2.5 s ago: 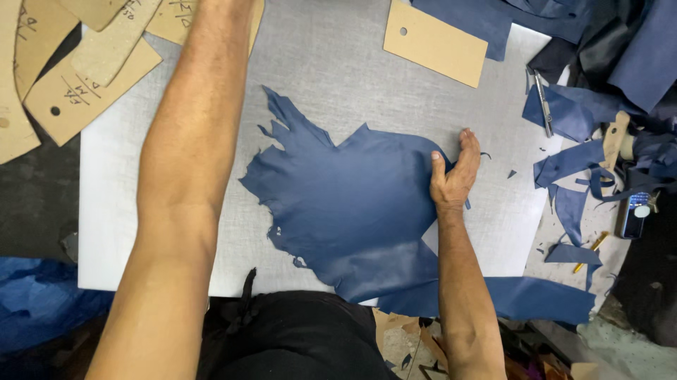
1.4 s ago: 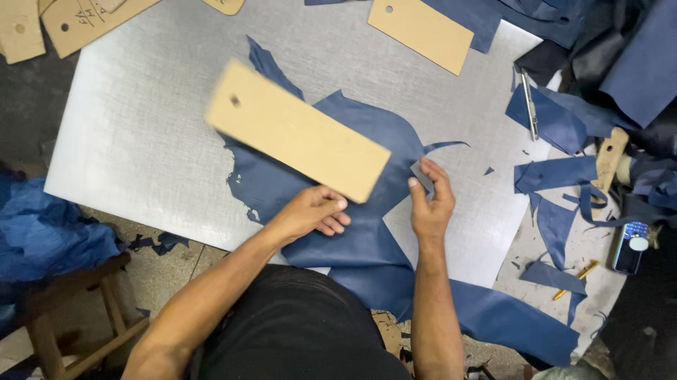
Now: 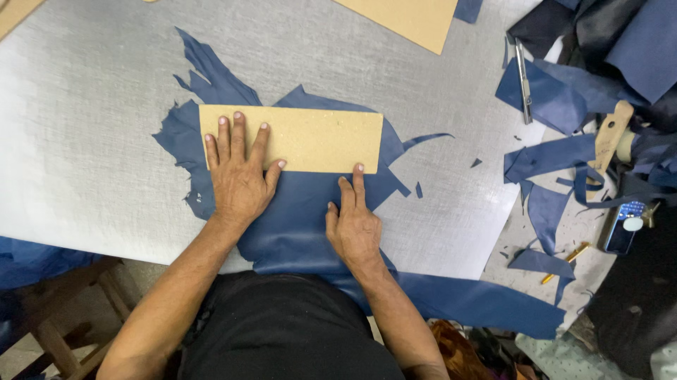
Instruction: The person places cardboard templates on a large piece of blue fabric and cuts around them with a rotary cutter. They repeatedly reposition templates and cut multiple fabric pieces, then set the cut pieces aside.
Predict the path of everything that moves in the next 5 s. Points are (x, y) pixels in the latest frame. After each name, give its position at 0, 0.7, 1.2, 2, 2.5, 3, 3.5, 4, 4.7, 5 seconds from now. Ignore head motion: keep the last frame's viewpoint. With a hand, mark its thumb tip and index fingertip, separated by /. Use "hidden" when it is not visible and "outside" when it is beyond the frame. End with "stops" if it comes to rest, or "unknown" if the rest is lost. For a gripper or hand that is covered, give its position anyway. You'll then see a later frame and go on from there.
metal cutting knife: (523, 80) (523, 80) (523, 80) (522, 74) (420, 96) (237, 107) (427, 133) (400, 144) (383, 168) (387, 173)
left hand: (283, 164)/(262, 129) (272, 168)/(253, 130) (274, 166)/(257, 129) (277, 167)/(260, 130) (282, 166)/(234, 124) (285, 171)/(232, 126) (293, 170)/(247, 125) (362, 169)/(369, 127) (225, 174)/(221, 122) (228, 175)/(227, 125)
right hand: (333, 210)/(345, 184) (339, 198)/(344, 185) (342, 199)/(344, 186) (518, 104)/(537, 85) (414, 108)/(409, 95) (231, 126)/(204, 105) (433, 147)/(418, 128) (392, 151)/(398, 127) (361, 172)/(372, 151) (362, 173)/(373, 155)

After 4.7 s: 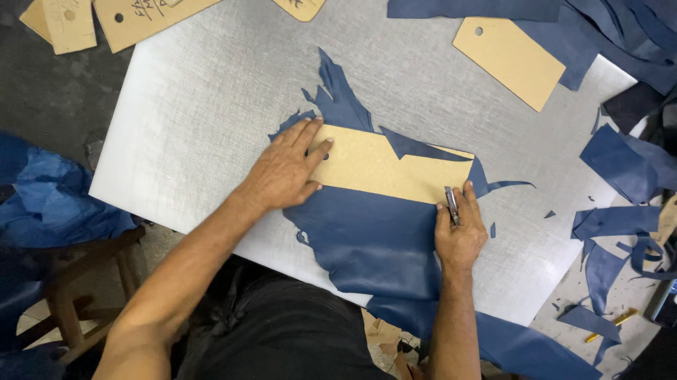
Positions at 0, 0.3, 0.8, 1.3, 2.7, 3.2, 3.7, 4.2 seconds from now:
long rectangular cardboard template: (386, 166) (389, 168) (392, 163) (392, 163) (392, 163) (392, 163) (392, 163) (293, 7)
metal cutting knife: (452, 206) (454, 210) (470, 181) (456, 222) (335, 203) (320, 185) (486, 210) (468, 150)
thin triangular blue leather scrap: (413, 147) (413, 147) (413, 147) (413, 147) (413, 147) (413, 147) (413, 147) outside
left hand: (319, 187)/(329, 140) (320, 189)/(332, 143) (441, 196)/(463, 168) (437, 185)/(461, 160) (343, 151)/(396, 143) (346, 147)/(377, 151) (348, 174)/(392, 139) (283, 66)/(270, 5)
right hand: (442, 207)/(457, 190) (442, 209)/(456, 194) (476, 194)/(482, 173) (452, 252)/(460, 231) (338, 220)/(332, 196) (337, 202)/(325, 178) (509, 229)/(505, 209) (492, 157)/(494, 149)

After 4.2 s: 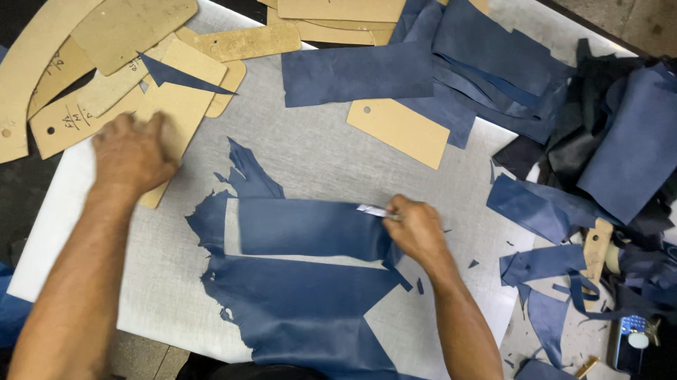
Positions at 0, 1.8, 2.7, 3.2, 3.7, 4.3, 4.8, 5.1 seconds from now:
large blue leather hide: (301, 301) (301, 301) (301, 301) (244, 331) (256, 340) (266, 331) (265, 333) (274, 324)
long rectangular cardboard template: (175, 116) (160, 128) (228, 256) outside hidden hidden hidden hidden
metal cutting knife: (381, 212) (483, 195) stops
thin triangular blue leather scrap: (175, 76) (108, 193) stops
left hand: (182, 161)/(164, 115) (359, 73)/(361, 48) (238, 301)/(252, 275) (197, 340)/(212, 322) (150, 239)/(124, 216) (130, 182)/(107, 180) (255, 305)/(266, 268) (275, 315)/(292, 260)
right hand: (388, 219)/(390, 211) (513, 127)/(535, 109) (293, 363)/(303, 334) outside outside (358, 223)/(364, 224) (381, 338)/(391, 325) outside

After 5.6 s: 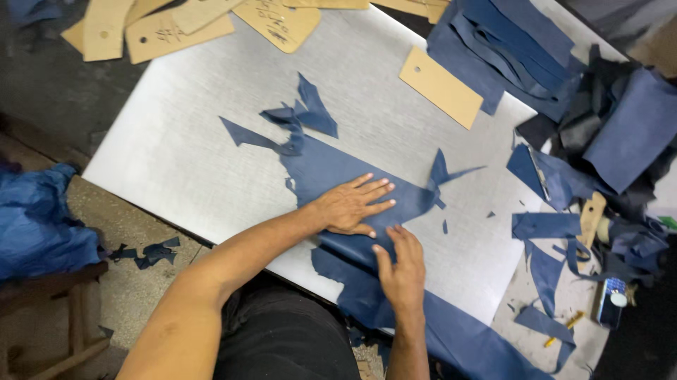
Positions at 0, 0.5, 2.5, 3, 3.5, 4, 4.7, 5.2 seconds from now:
large blue leather hide: (365, 232) (378, 226) (368, 210) (383, 217) stops
rounded square cardboard template: (280, 19) (280, 19) (324, 56) (348, 159) (356, 163) (354, 160) (346, 162) (346, 162)
metal cutting knife: (537, 172) (537, 172) (537, 172) (537, 172) (537, 172) (537, 172) (537, 172) (553, 140)
left hand: (376, 237)/(395, 199) (319, 172)/(324, 134) (301, 68)/(313, 62) (331, 176)/(333, 155) (354, 199)/(353, 166) (355, 200)/(353, 163) (362, 181)/(373, 158) (362, 181)/(372, 154)
right hand: (380, 247)/(393, 230) (434, 195)/(469, 181) (452, 173)/(461, 167) (368, 198)/(375, 184) (371, 200)/(375, 191) (371, 195)/(374, 186) (565, 243)/(578, 236) (539, 151)/(549, 137)

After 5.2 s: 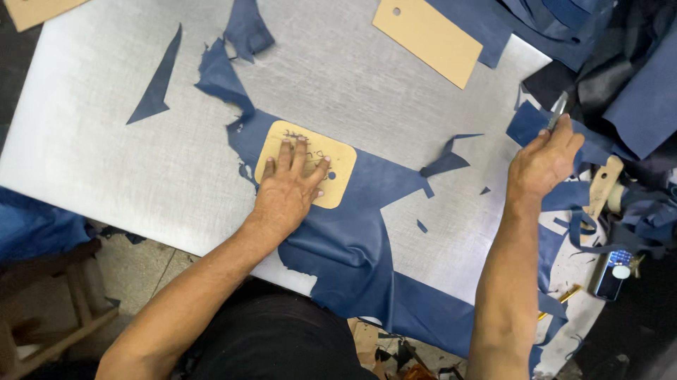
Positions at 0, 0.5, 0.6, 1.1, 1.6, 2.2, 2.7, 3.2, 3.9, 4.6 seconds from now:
metal cutting knife: (556, 114) (354, 162) (356, 165) (337, 217) (299, 216) (236, 217) (265, 201) (272, 198) (338, 188) (275, 109)
left hand: (320, 192)/(329, 158) (319, 196)/(338, 159) (318, 194)/(339, 157) (310, 184)/(339, 151) (318, 155)/(321, 157) (321, 158)/(328, 161) (284, 166)/(333, 160) (280, 162)/(322, 162) (283, 174)/(312, 157) (301, 187)/(309, 153)
right hand: (537, 137)/(551, 120) (364, 183)/(358, 162) (362, 188)/(358, 166) (329, 233)/(338, 215) (288, 229)/(300, 209) (234, 223)/(241, 200) (275, 219)/(266, 192) (286, 218)/(277, 191) (360, 190)/(340, 180) (293, 120)/(274, 104)

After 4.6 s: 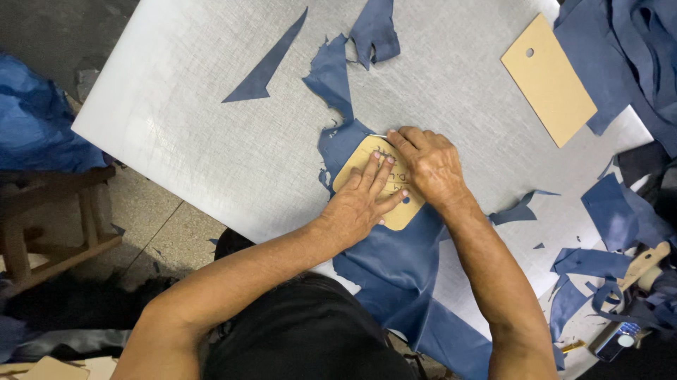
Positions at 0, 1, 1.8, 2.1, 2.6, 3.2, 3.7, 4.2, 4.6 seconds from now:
large blue leather hide: (397, 259) (397, 259) (409, 260) (352, 239) (302, 187) (210, 207) (354, 188) (363, 169) (376, 190)
metal cutting knife: (389, 139) (466, 299) (480, 194) (378, 64) (489, 236) (365, 344) (559, 281) stops
angular blue leather offcut: hidden hidden (287, 103) outside outside stops
left hand: (385, 223)/(404, 192) (467, 108)/(467, 92) (281, 123)/(279, 121) outside (207, 48)/(180, 1) (12, 71)/(41, 57) outside (219, 88)/(179, 76) (228, 46)/(206, 35)
right hand: (405, 158)/(392, 137) (457, 299)/(466, 293) (462, 194)/(472, 202) (365, 77)/(375, 77) (467, 226)/(486, 233) (350, 338)/(350, 342) (532, 275)/(551, 287) (495, 249)/(506, 259) (496, 248)/(500, 255)

